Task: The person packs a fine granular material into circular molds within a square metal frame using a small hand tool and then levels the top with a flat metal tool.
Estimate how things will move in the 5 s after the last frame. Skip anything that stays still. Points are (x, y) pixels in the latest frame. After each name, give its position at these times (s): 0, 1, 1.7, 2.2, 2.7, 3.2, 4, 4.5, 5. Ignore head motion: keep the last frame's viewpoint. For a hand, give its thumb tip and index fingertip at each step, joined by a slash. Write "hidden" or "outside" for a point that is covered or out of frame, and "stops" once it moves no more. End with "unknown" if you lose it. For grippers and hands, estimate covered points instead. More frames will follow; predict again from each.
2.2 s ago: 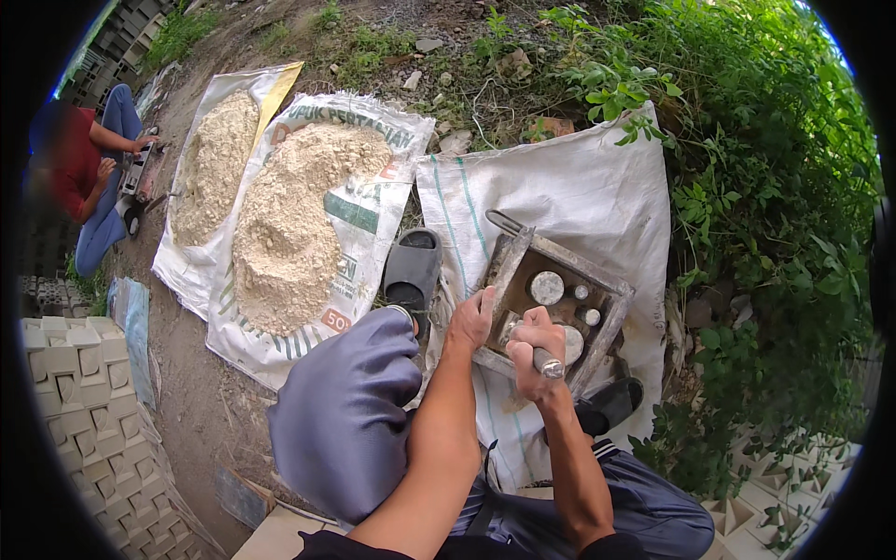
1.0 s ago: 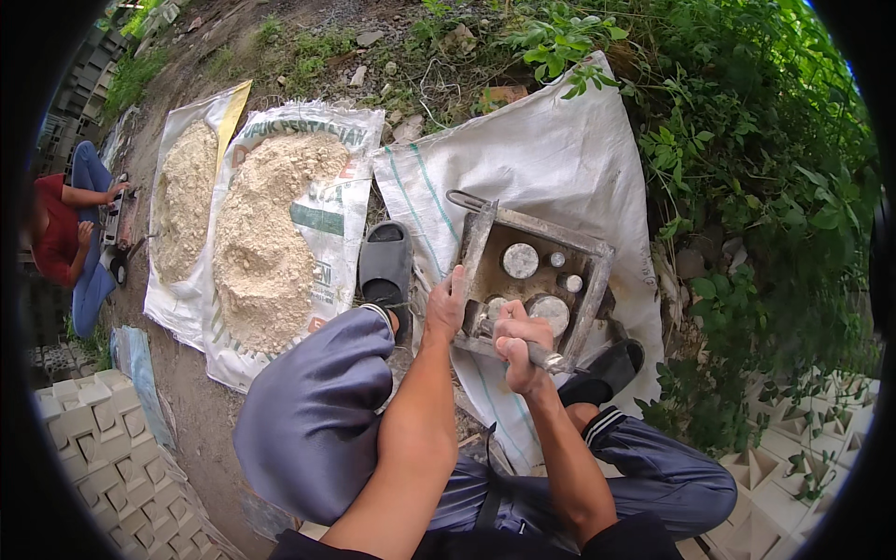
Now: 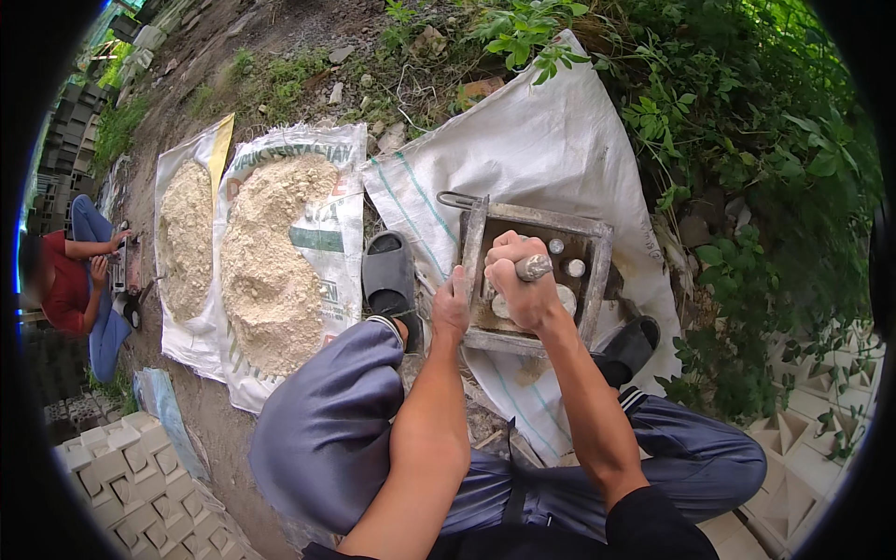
metal hammer-like tamping tool: (512, 277) (723, 293) (551, 245) (578, 271) (651, 199) (683, 208) (610, 228) (592, 241) (571, 215)
left hand: (458, 267)/(466, 275) (458, 248)/(439, 241) (538, 257)/(526, 218) (577, 206)/(575, 191) (511, 228)/(488, 196) (514, 251)/(488, 204) (480, 231)/(462, 225) (477, 228)/(465, 226) (473, 227)/(465, 226)
right hand: (492, 277)/(503, 285) (724, 236)/(718, 282) (536, 197)/(535, 196) (591, 256)/(596, 241) (663, 181)/(673, 174) (709, 191)/(719, 188) (616, 250)/(627, 223) (597, 253)/(606, 232) (574, 225)/(575, 205)

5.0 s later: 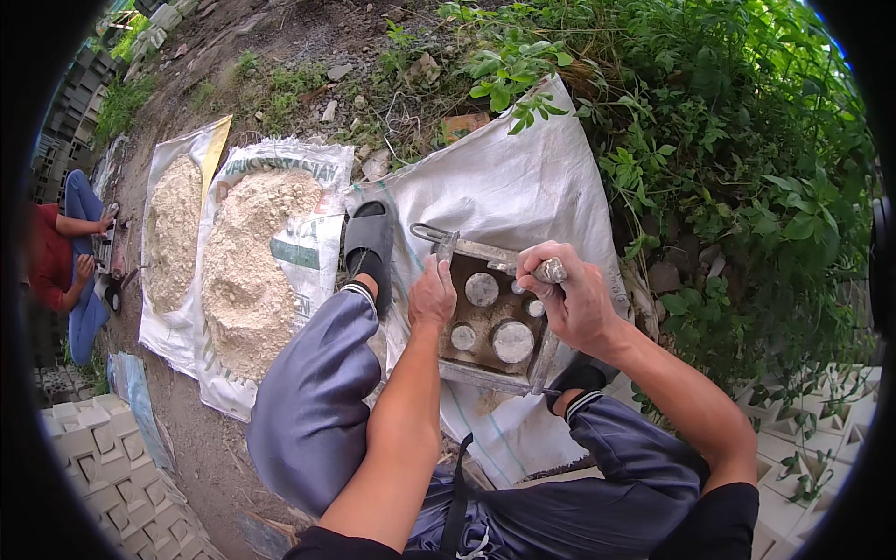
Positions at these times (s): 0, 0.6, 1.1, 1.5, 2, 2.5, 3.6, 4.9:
metal hammer-like tamping tool: (522, 269) (488, 269) (485, 252) (476, 275) (531, 261) (550, 270) (570, 308) (564, 318)
left hand: (441, 265)/(433, 263) (442, 264)/(435, 264) (438, 262)/(432, 262) (441, 265)/(436, 268) (437, 261)/(433, 261) (440, 262)/(434, 263) (462, 298)/(453, 278) (502, 365)/(491, 317)
right hand: (526, 278)/(526, 261) (490, 271)/(489, 256) (479, 264)/(480, 245) (481, 279)/(472, 260) (526, 271)/(529, 255) (555, 280)/(559, 263) (571, 300)/(575, 301) (594, 289)/(576, 320)

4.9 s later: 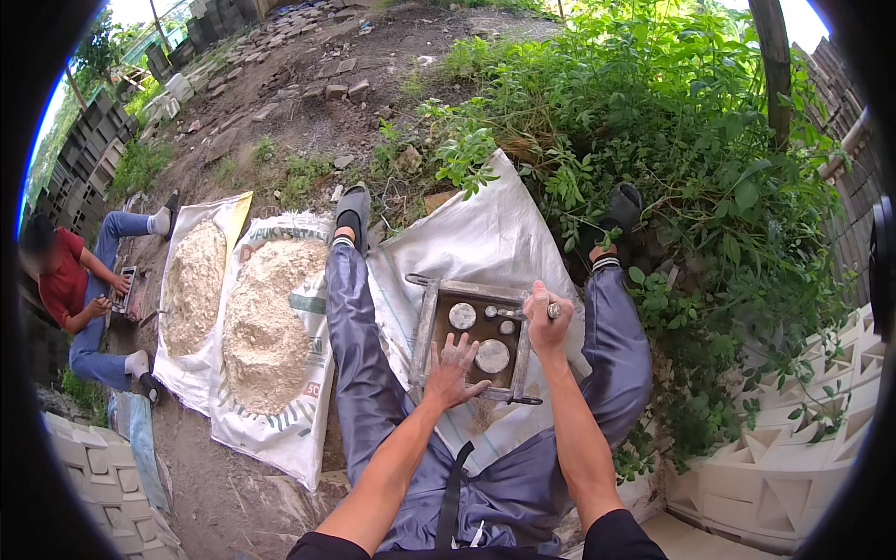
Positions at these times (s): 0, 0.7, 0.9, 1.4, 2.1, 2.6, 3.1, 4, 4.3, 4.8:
metal hammer-like tamping tool: (521, 312) (522, 290) (539, 288) (530, 295) (504, 287) (479, 282) (444, 279) (438, 282) (451, 297) (455, 314)
left hand: (488, 380)/(474, 340) (476, 378)/(483, 349) (475, 377)/(484, 347) (475, 379)/(484, 349) (475, 378)/(484, 348) (478, 378)/(486, 349) (476, 377)/(480, 353) (467, 370)/(466, 351) (422, 335)/(415, 339) (425, 334)/(421, 345)
right hand: (538, 285)/(532, 314) (526, 260)/(525, 285) (539, 267)/(540, 296) (533, 282)/(535, 300) (502, 268)/(508, 288) (476, 267)/(486, 285) (438, 268)/(452, 282) (418, 269)/(431, 283) (435, 273)/(447, 298) (443, 317)/(464, 328)

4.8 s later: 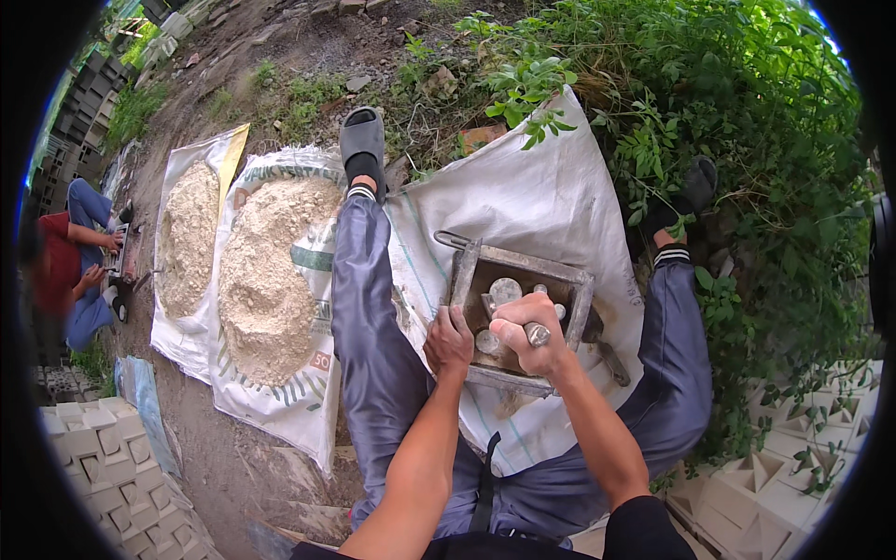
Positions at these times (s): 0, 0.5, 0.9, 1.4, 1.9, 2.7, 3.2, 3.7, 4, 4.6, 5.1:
metal hammer-like tamping tool: (512, 319) (527, 310) (545, 327) (546, 330) (531, 326) (545, 343) (541, 330) (544, 332) (549, 332) (545, 333) (565, 343)
left hand: (457, 308)/(450, 317) (456, 307)/(451, 315) (455, 307)/(450, 317) (455, 309)/(449, 317) (454, 307)/(450, 314) (454, 307)/(449, 316) (456, 308)/(450, 316) (477, 313)/(454, 286) stops
right hand: (497, 325)/(521, 337) (516, 294)/(528, 318) (543, 311)/(550, 334) (540, 335)/(558, 347) (516, 310)/(544, 327) (542, 318)/(548, 350) (544, 311)/(543, 336) (542, 315)/(543, 335) (546, 316)/(545, 333) (543, 320)/(544, 336) (559, 322)/(557, 341)

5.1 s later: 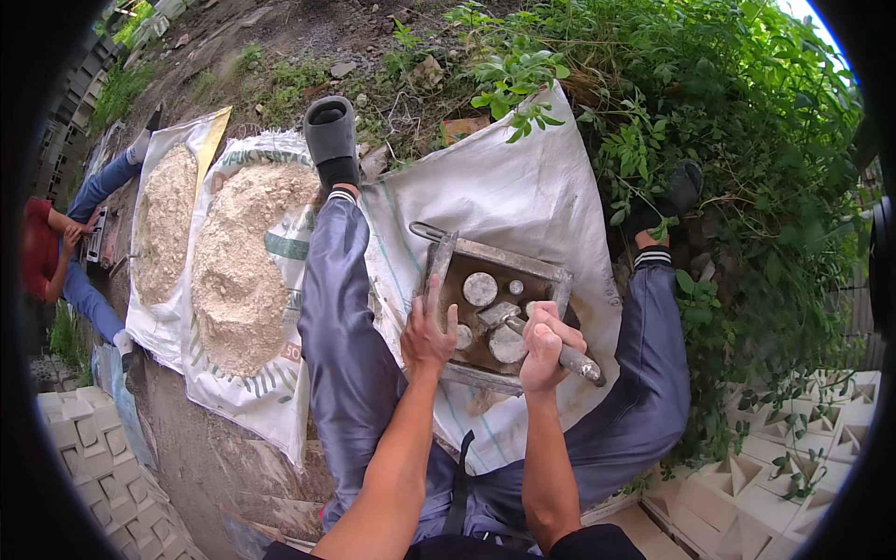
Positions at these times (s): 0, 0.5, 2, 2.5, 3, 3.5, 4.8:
metal hammer-like tamping tool: (539, 340) (539, 338) (488, 301) (499, 308) (506, 322) (530, 303) (526, 357)
left hand: (451, 308)/(432, 276) (452, 310)/(431, 277) (494, 286)/(491, 271) (509, 291)/(504, 275) (517, 315)/(517, 298) (527, 308)/(534, 295) (488, 307)/(482, 275)
right hand: (533, 319)/(531, 338) (545, 332)/(538, 349) (520, 338)/(516, 326) (496, 341)/(512, 309) (503, 351)/(522, 315) (517, 300)/(525, 292) (523, 322)/(512, 358)

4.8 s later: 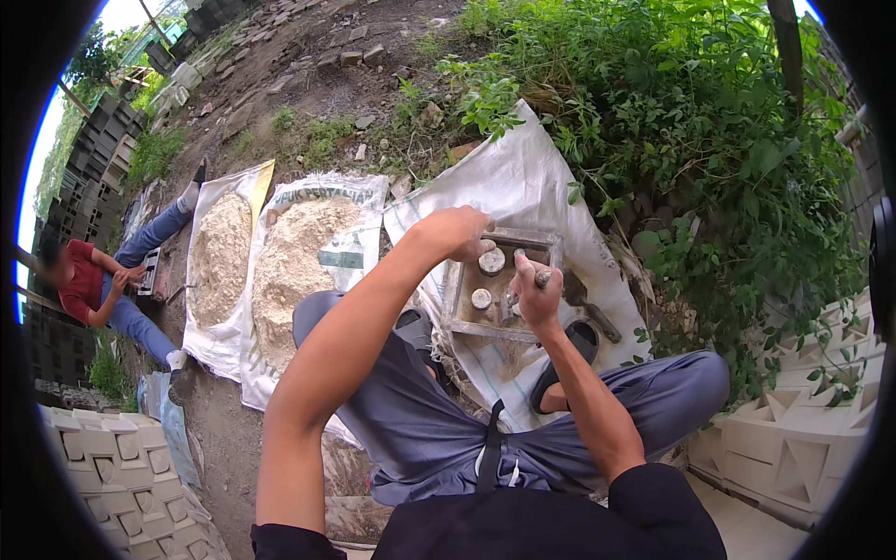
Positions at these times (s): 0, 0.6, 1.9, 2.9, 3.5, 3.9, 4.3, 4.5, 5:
left hand: (491, 247)/(486, 232) (549, 220)/(544, 210) (548, 215)/(542, 205) (556, 212)/(556, 197) (544, 209)/(544, 192) (536, 194)/(535, 178) (537, 194)/(533, 177) (535, 193)/(533, 175) (527, 194)/(524, 177)

